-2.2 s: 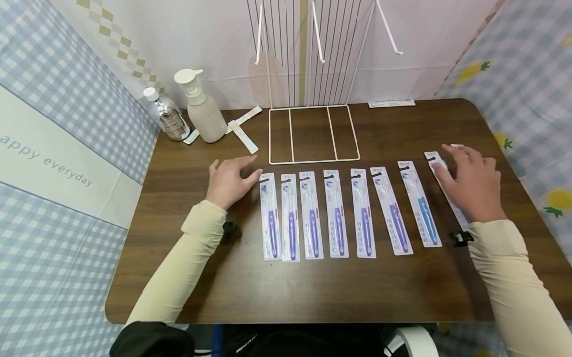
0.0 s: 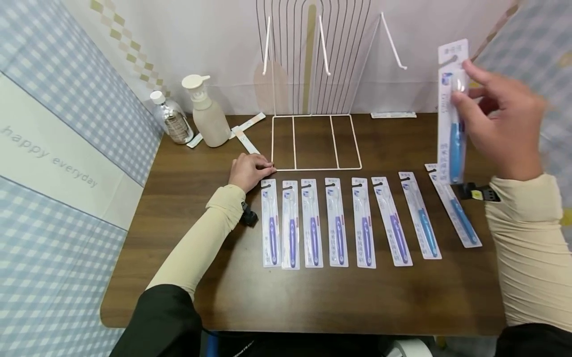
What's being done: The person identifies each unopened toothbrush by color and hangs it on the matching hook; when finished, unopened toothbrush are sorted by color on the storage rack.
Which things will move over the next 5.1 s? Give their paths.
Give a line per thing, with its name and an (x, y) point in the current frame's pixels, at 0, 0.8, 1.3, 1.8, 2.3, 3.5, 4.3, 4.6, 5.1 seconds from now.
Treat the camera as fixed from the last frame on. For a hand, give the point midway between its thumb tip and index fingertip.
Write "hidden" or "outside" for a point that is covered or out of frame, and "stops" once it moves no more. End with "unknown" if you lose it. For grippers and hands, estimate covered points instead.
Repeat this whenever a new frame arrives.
blue toothbrush in package: (452, 112) (397, 116) (375, 80) (375, 68) (370, 55) (370, 55) (370, 55) (370, 55) hidden
blue toothbrush in package: (454, 206) (454, 206) (454, 206) (454, 206) (454, 206) (449, 161) (400, 114) (387, 107) (374, 72)
right hand: (463, 83) (408, 82) (388, 53) (391, 52) (430, 137) (451, 135) (415, 84) (401, 75) (388, 45)

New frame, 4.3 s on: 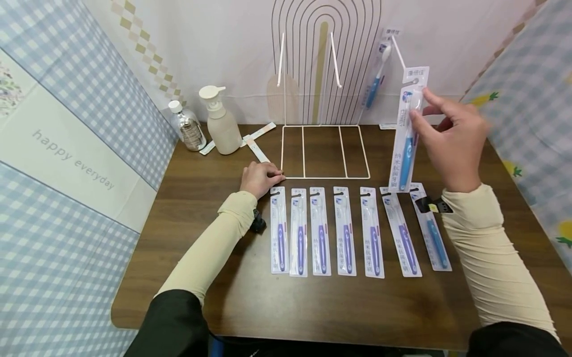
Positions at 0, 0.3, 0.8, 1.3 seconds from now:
blue toothbrush in package: (408, 129) (396, 121) (383, 87) (382, 75)
right hand: (422, 100) (408, 91) (395, 61) (398, 57)

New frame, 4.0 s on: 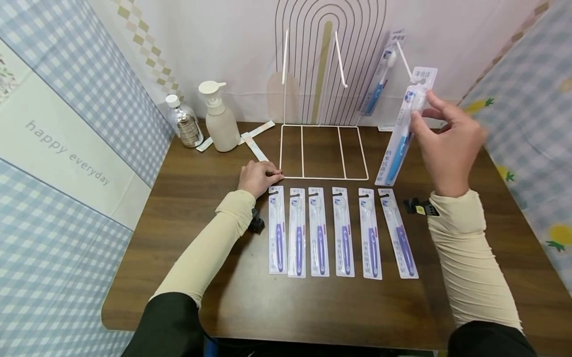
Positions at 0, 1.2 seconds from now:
blue toothbrush in package: (404, 127) (384, 83)
right hand: (424, 100) (396, 63)

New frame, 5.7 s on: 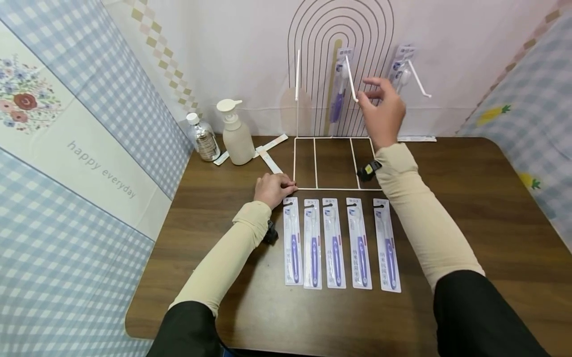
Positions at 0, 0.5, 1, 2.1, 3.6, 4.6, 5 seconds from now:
purple toothbrush in package: (387, 245) (387, 245) (387, 245) (387, 179) (340, 97) (340, 90) (340, 90)
right hand: (364, 86) (392, 159) (389, 209) (390, 152) (348, 78) (357, 139) (358, 200)

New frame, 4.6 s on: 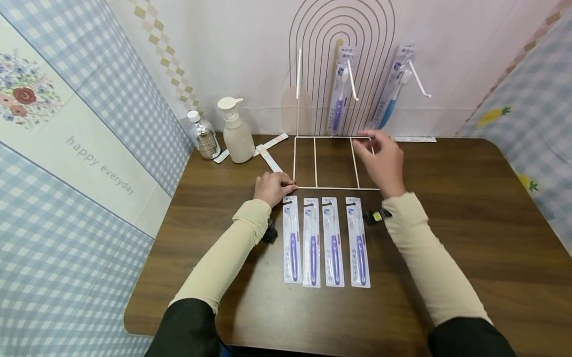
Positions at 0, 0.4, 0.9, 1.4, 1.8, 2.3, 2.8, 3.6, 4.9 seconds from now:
purple toothbrush in package: (357, 242) (357, 242) (357, 242) (358, 241) (363, 213) (363, 153) (344, 138) (341, 99) (337, 89)
right hand: (357, 139) (358, 200) (357, 213) (358, 212) (366, 182) (374, 124) (355, 109) (351, 81) (335, 212)

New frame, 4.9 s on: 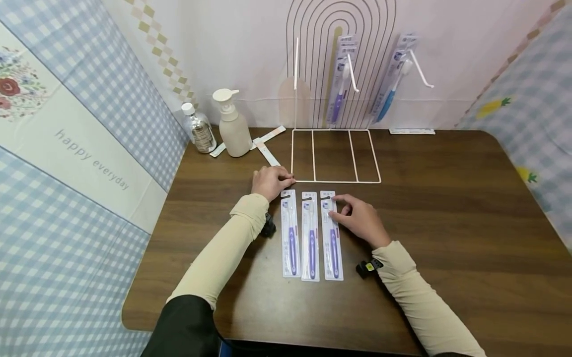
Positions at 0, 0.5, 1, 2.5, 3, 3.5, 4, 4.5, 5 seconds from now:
purple toothbrush in package: (332, 235) (333, 233) (347, 196) (342, 101) (341, 87) stops
purple toothbrush in package: (310, 236) (310, 236) (310, 236) (310, 236) (310, 236) (310, 236) (311, 237) (312, 237) (342, 191)
right hand: (334, 206) (336, 204) (353, 169) (352, 80) (362, 83) (340, 157) (315, 205) (317, 207) (346, 167)

